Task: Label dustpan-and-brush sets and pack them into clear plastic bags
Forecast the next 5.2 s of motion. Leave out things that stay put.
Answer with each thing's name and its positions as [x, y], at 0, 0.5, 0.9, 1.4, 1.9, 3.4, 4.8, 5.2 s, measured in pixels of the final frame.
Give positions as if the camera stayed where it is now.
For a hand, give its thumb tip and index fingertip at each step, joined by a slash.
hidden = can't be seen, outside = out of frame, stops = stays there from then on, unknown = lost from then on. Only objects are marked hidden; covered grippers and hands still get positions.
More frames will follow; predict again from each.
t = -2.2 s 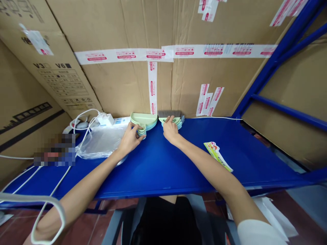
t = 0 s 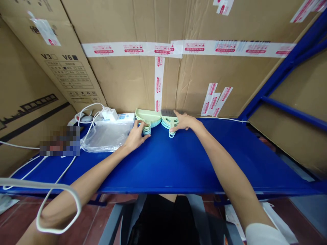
green dustpan: [148, 116] [148, 116] [148, 116] [148, 116] [148, 116] [148, 116] [148, 116] [139, 110]
green dustpan: hidden hidden hidden hidden hidden hidden [148, 119] [140, 113]
green brush with grey bristles: [170, 118] [173, 118] [172, 118] [171, 122] [171, 122] [171, 151] [207, 119] [204, 121]
left hand: [150, 134]/[147, 126] [150, 135]/[148, 126] [151, 134]/[148, 121] [148, 129]/[146, 120] [151, 130]/[146, 119] [148, 131]/[149, 124] [146, 127]/[148, 124] [139, 126]/[142, 118]
right hand: [170, 133]/[175, 112] [172, 135]/[166, 132] [171, 136]/[165, 125] [208, 119]/[213, 119] [206, 150]/[207, 140] [180, 156]/[173, 146] [211, 108]/[206, 106] [207, 113]/[207, 110]

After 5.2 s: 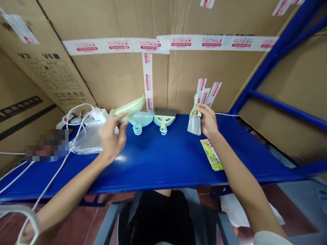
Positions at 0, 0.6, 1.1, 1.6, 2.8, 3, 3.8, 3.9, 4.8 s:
green dustpan: [128, 109] [195, 156] [135, 162] [131, 164] [143, 146] [143, 146] [146, 150] [148, 148] [147, 152]
green dustpan: [129, 112] [166, 154] [176, 149] stops
green brush with grey bristles: [195, 117] [200, 116] [187, 104] [186, 106] [150, 144] [148, 143] [147, 148] [148, 145] [146, 150]
left hand: [127, 124]/[130, 117] [181, 190]/[191, 181] [131, 199]/[141, 199] [130, 202]/[138, 199] [111, 137]/[115, 139] [139, 124]/[140, 125] [147, 141]/[152, 141] [146, 144]/[154, 141] [147, 161]/[148, 158]
right hand: [196, 109]/[196, 106] [204, 107]/[203, 104] [186, 114]/[189, 101] [184, 115]/[185, 104] [164, 145]/[153, 147] [161, 148]/[149, 149] [159, 152]/[150, 154] [162, 147]/[152, 148] [168, 135]/[159, 136]

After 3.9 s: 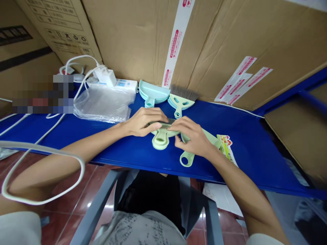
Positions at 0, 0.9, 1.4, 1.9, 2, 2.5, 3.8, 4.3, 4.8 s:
green dustpan: [161, 131] [159, 135] [153, 136] [152, 133] stops
green brush with grey bristles: [162, 128] [158, 133] [153, 133] stops
green brush with grey bristles: [181, 99] [181, 99] [183, 101] [204, 132] [199, 136] [197, 138] stops
left hand: [162, 127]/[170, 124] [158, 145]/[158, 141] [170, 139]/[172, 137] [162, 132]/[167, 139] [162, 132]/[168, 138] [157, 112]/[162, 110] [152, 110]/[158, 105] [154, 111]/[158, 105] [164, 136]/[172, 130]
right hand: [178, 134]/[167, 132] [184, 121]/[173, 119] [188, 113]/[181, 111] [199, 136]/[191, 134] [189, 152]/[183, 147] [190, 123]/[186, 115] [178, 125]/[174, 117] [177, 125]/[174, 117] [199, 143]/[192, 119]

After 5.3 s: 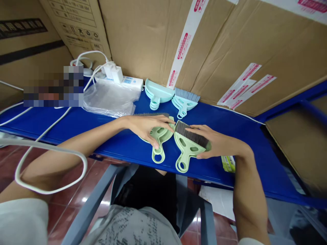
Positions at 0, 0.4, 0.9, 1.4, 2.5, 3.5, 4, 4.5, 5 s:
green dustpan: [157, 133] [155, 131] [151, 130] stops
green dustpan: [191, 141] [191, 140] [194, 137] [195, 119] [181, 116] [180, 120] [183, 118] [182, 118] [179, 115]
green brush with grey bristles: [158, 131] [155, 129] [148, 129] stops
left hand: [156, 150]/[176, 134] [169, 131]/[174, 128] [166, 126]/[171, 126] [175, 132]/[183, 112] [175, 120]/[176, 115] [176, 123]/[177, 115] [175, 122]/[176, 115] [174, 120]/[175, 113] [173, 115]/[174, 109]
right hand: [197, 158]/[185, 128] [187, 160]/[170, 140] [187, 145]/[179, 133] [211, 122]/[207, 101] [196, 118]/[193, 106] [193, 119]/[197, 109] [195, 120]/[201, 108] [205, 113]/[200, 114] [211, 110]/[208, 114]

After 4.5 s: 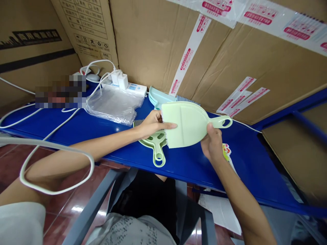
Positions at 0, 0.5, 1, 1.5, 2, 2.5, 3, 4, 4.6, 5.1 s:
green dustpan: [184, 125] [182, 122] [183, 123] [214, 109] [191, 138] [190, 134] [190, 134] [188, 134] [189, 142] [193, 142]
left hand: [178, 127]/[178, 120] [177, 123]/[177, 116] [177, 124]/[177, 118] [172, 115]/[171, 111] [170, 115]/[169, 116] [165, 123]/[168, 125] [163, 122]/[170, 125] [172, 135]/[171, 126] [169, 141]/[177, 123] [169, 140]/[178, 125]
right hand: [207, 122]/[201, 122] [212, 120]/[209, 122] [211, 121]/[210, 123] [228, 126]/[237, 120] [210, 158]/[188, 145] [194, 149]/[184, 151] [160, 155]/[151, 146] [194, 136]/[196, 129] [193, 153]/[191, 132] [179, 153]/[182, 148]

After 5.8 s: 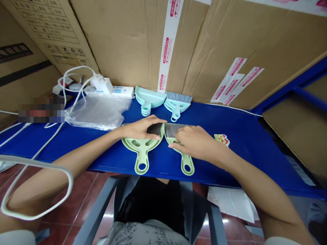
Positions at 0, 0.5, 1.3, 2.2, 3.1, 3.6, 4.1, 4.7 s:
yellow-green label card: [222, 142] [222, 142] [222, 142] [222, 142] [226, 147] [226, 134] [185, 130] [181, 124]
yellow-green label card: hidden hidden hidden hidden [226, 150] [225, 135] [181, 128] [156, 124]
left hand: [160, 139]/[168, 122] [158, 140]/[166, 122] [160, 138]/[167, 124] [160, 139]/[167, 126] [160, 138]/[167, 125] [160, 139]/[168, 126] [164, 129]/[174, 119] [149, 121]/[156, 117]
right hand: [171, 144]/[180, 143] [160, 146]/[161, 143] [140, 175]/[141, 154] [215, 140]/[216, 130] [215, 138]/[221, 133] [219, 124]/[223, 124] [196, 115]/[199, 109] [189, 120]/[189, 117]

